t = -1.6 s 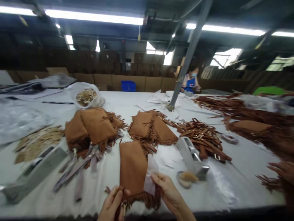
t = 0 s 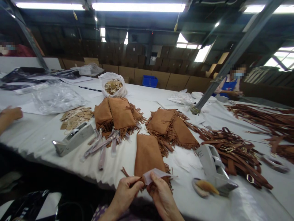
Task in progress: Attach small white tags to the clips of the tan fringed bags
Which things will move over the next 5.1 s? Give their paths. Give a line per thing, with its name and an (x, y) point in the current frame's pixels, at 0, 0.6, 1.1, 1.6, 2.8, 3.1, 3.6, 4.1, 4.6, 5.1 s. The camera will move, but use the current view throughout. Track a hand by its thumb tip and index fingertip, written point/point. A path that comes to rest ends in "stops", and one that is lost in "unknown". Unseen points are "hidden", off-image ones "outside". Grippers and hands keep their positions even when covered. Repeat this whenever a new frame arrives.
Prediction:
long translucent white sleeve: (156, 176) (155, 175) (160, 170) (161, 163) (163, 158) (111, 205) (125, 197) (136, 191) (132, 191) (132, 191)
left hand: (143, 182)/(143, 189) (141, 182)/(136, 162) (149, 175)/(146, 153) (146, 181)/(147, 185) (144, 172)/(146, 172) (128, 171)/(132, 187) (130, 193)/(130, 200) (139, 179)/(138, 188) (133, 181)/(131, 191) (134, 183)/(133, 187)
right hand: (152, 173)/(151, 176) (147, 174)/(144, 178) (151, 172)/(150, 173) (154, 168)/(154, 170) (146, 173)/(145, 171) (138, 185)/(131, 180) (142, 183)/(137, 178) (143, 183)/(139, 182) (136, 179)/(136, 182) (135, 178)/(136, 183)

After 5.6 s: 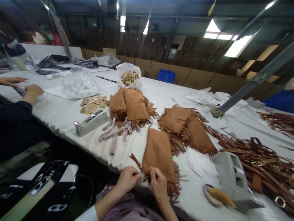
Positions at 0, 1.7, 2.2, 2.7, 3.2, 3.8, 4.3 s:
long translucent white sleeve: hidden (123, 190) (122, 190) (123, 188) (128, 183) (133, 173) (134, 171)
left hand: (140, 175)/(139, 181) (134, 175)/(134, 183) (135, 174)/(135, 182) (134, 172)/(133, 180) (134, 171)/(134, 177) (133, 171)/(135, 178) (135, 169)/(137, 176)
right hand: (150, 168)/(148, 175) (136, 173)/(136, 177) (133, 174)/(132, 179) (135, 169)/(136, 178) (133, 169)/(136, 176) (134, 168)/(136, 175) (136, 164)/(137, 171)

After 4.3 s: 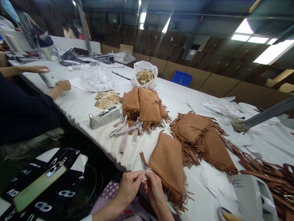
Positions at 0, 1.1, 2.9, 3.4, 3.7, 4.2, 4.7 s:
long translucent white sleeve: (144, 177) (133, 185) hidden hidden hidden (143, 183) (143, 186)
left hand: (145, 175)/(146, 183) (121, 191)/(127, 188) unknown
right hand: (147, 170)/(146, 177) (150, 170)/(151, 178) outside outside outside outside (149, 183)/(148, 193)

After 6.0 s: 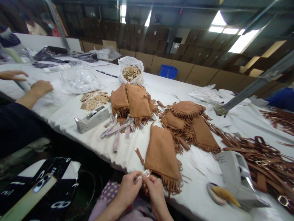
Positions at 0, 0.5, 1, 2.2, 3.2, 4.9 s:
long translucent white sleeve: (142, 177) (142, 178) (141, 177) (143, 189) hidden hidden
left hand: (142, 177)/(145, 175) (143, 172)/(142, 180) (141, 173)/(141, 179) (144, 177)/(141, 184) (142, 159)/(144, 155) unknown
right hand: (144, 173)/(145, 181) (152, 171)/(150, 183) (145, 178)/(145, 173) (147, 177)/(146, 177) (146, 162)/(143, 164) (219, 202)/(214, 200)

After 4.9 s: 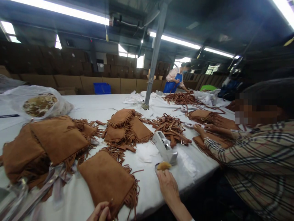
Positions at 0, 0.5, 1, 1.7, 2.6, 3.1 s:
tan fringed bag: hidden hidden (108, 180) (105, 177) (103, 178) (100, 177)
small translucent white sleeve: hidden (158, 166) (151, 160) (109, 204) (105, 210) (114, 186)
right hand: (159, 173)/(158, 174) (158, 163)/(159, 166) (149, 159)/(149, 160) (108, 212)/(111, 219) (101, 219)/(105, 220) (112, 182)/(115, 183)

